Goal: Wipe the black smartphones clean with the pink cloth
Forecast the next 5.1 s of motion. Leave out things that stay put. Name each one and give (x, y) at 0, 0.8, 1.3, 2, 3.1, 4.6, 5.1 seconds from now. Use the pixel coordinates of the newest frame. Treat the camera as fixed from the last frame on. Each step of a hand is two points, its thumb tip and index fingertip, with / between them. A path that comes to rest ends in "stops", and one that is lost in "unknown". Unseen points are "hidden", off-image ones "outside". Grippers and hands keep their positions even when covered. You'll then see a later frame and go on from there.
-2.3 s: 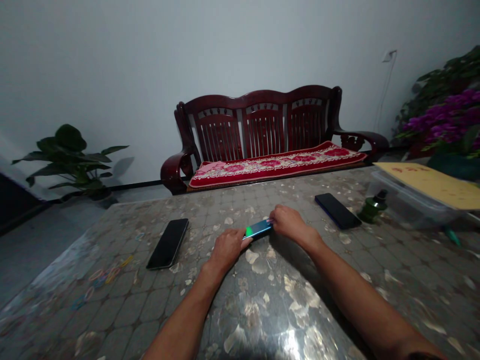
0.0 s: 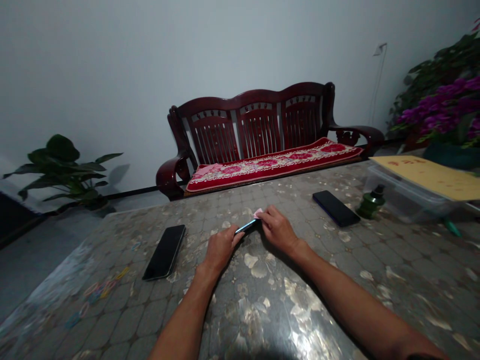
black smartphone with blue back: (251, 225) (254, 221) (256, 228) (257, 232) (263, 233) (258, 234) (255, 235)
small pink cloth: (259, 213) (273, 206) (275, 210) (268, 213) (277, 213) (263, 222) (253, 225)
left hand: (240, 233)/(238, 235) (242, 233)/(241, 234) (246, 232)/(248, 238) (255, 257)/(245, 227) (256, 251)/(250, 224) (246, 248)/(251, 243) (245, 247)/(250, 243)
right hand: (263, 219)/(255, 217) (277, 209)/(270, 206) (273, 210)/(268, 208) (267, 214)/(263, 212) (279, 216)/(273, 215) (268, 225)/(265, 227) (257, 227)/(253, 228)

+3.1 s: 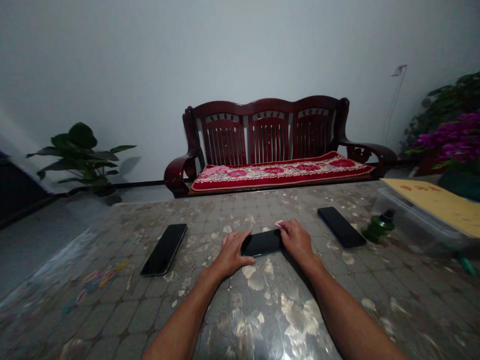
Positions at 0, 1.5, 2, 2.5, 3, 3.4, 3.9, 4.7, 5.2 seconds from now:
small pink cloth: (280, 224) (265, 231) (255, 233) (256, 233) (280, 239) (279, 241) (266, 247) (266, 227) (269, 234)
left hand: (255, 262)/(252, 232) (244, 257)/(251, 252) (244, 255)/(250, 252) (244, 255)/(249, 251) (244, 256)/(248, 251) (245, 255)/(248, 252) (248, 256)/(250, 254) (251, 265)/(252, 254) (253, 267)/(254, 257)
right hand: (282, 228)/(276, 225) (270, 236)/(266, 237) (259, 236)/(254, 236) (259, 235)/(254, 236) (284, 244)/(276, 243) (283, 247)/(277, 246) (270, 252)/(264, 251) (267, 229)/(262, 229) (273, 237)/(266, 238)

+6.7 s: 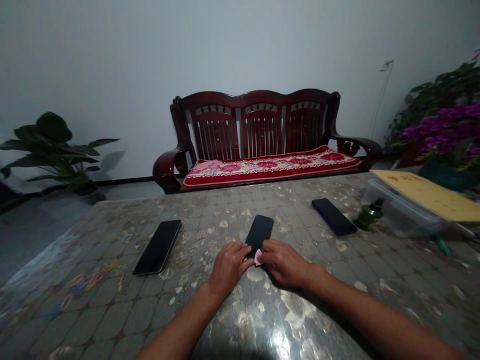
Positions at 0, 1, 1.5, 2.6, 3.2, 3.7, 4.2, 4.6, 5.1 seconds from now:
small pink cloth: (258, 257) (256, 218) (251, 221) (256, 227) (246, 219) (258, 228) (262, 234) (265, 232) (268, 230)
left hand: (252, 260)/(252, 251) (253, 260)/(254, 252) (253, 261)/(254, 254) (256, 262)/(255, 257) (260, 267)/(262, 264) (245, 256)/(243, 225) (242, 250)/(243, 229) stops
right hand: (265, 263)/(259, 266) (260, 221)/(254, 223) (256, 223)/(250, 225) (260, 229)/(253, 231) (245, 223)/(240, 223) (263, 231)/(255, 232) (267, 238)/(261, 241) (270, 236)/(263, 238) (273, 234)/(266, 234)

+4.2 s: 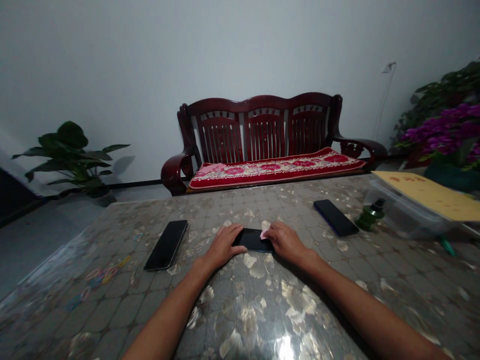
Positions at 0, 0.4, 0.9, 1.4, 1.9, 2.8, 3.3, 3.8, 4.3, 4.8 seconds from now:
small pink cloth: (264, 234) (267, 232) (270, 230) (273, 229) (267, 235) (273, 229) (271, 228) (264, 232) (261, 232) (251, 232)
right hand: (269, 238)/(263, 240) (272, 236)/(265, 238) (275, 234)/(268, 234) (278, 233)/(271, 233) (271, 240)/(265, 240) (278, 233)/(271, 232) (274, 233)/(268, 233) (267, 235)/(262, 235) (262, 235)/(259, 235) (254, 237)/(249, 235)

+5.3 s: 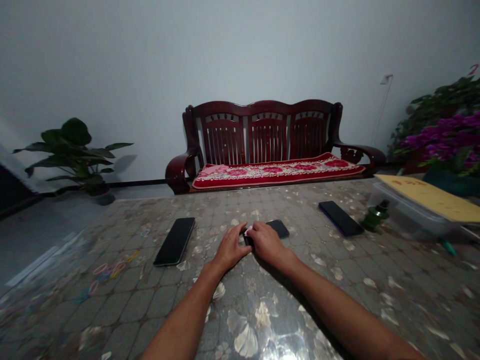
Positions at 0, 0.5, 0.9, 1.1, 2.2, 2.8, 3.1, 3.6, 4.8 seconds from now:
black smartphone with blue back: (270, 229) (257, 236) (262, 234) (266, 230) (267, 231) (266, 228) (266, 226) (263, 227) (261, 226)
small pink cloth: (248, 231) (261, 227) (272, 226) (256, 237) (286, 215) (285, 212) (286, 208) (278, 215) (265, 220)
left hand: (249, 248)/(248, 224) (248, 248)/(248, 224) (248, 248)/(248, 225) (249, 248)/(248, 225) (249, 239)/(253, 233) (251, 238)/(252, 231) stops
right hand: (251, 239)/(247, 236) (263, 232)/(259, 231) (274, 232)/(268, 230) (259, 242)/(254, 241) (285, 217)/(281, 213) (284, 213)/(280, 210) (289, 213)/(282, 208) (283, 222)/(273, 216) (269, 230)/(259, 224)

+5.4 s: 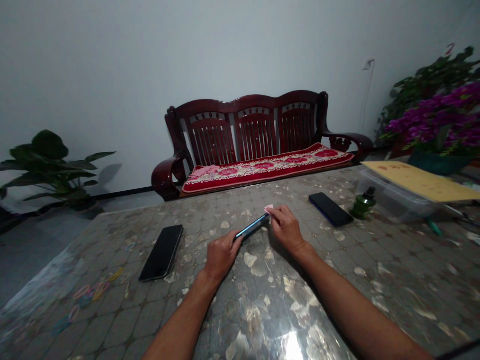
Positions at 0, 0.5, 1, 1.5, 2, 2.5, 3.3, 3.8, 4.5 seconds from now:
black smartphone with blue back: (252, 227) (253, 225) (242, 231) (238, 239) (236, 240) (235, 240) (238, 237) (243, 235) (248, 228)
small pink cloth: (269, 209) (273, 215) (260, 209) (253, 215) (250, 217) (245, 225) (254, 212) (253, 216) (270, 211)
left hand: (240, 237)/(240, 234) (238, 238)/(238, 236) (242, 242)/(247, 230) (241, 247)/(245, 231) (239, 247)/(244, 230) (241, 243)/(243, 230) (241, 248)/(247, 233) (241, 248)/(250, 241) (240, 235)/(236, 231)
right hand: (274, 215)/(265, 210) (272, 212)/(268, 211) (266, 218)/(255, 211) (262, 226)/(248, 218) (260, 229)/(245, 220) (256, 235)/(241, 225) (264, 221)/(249, 213) (257, 226)/(248, 223) (266, 213)/(264, 217)

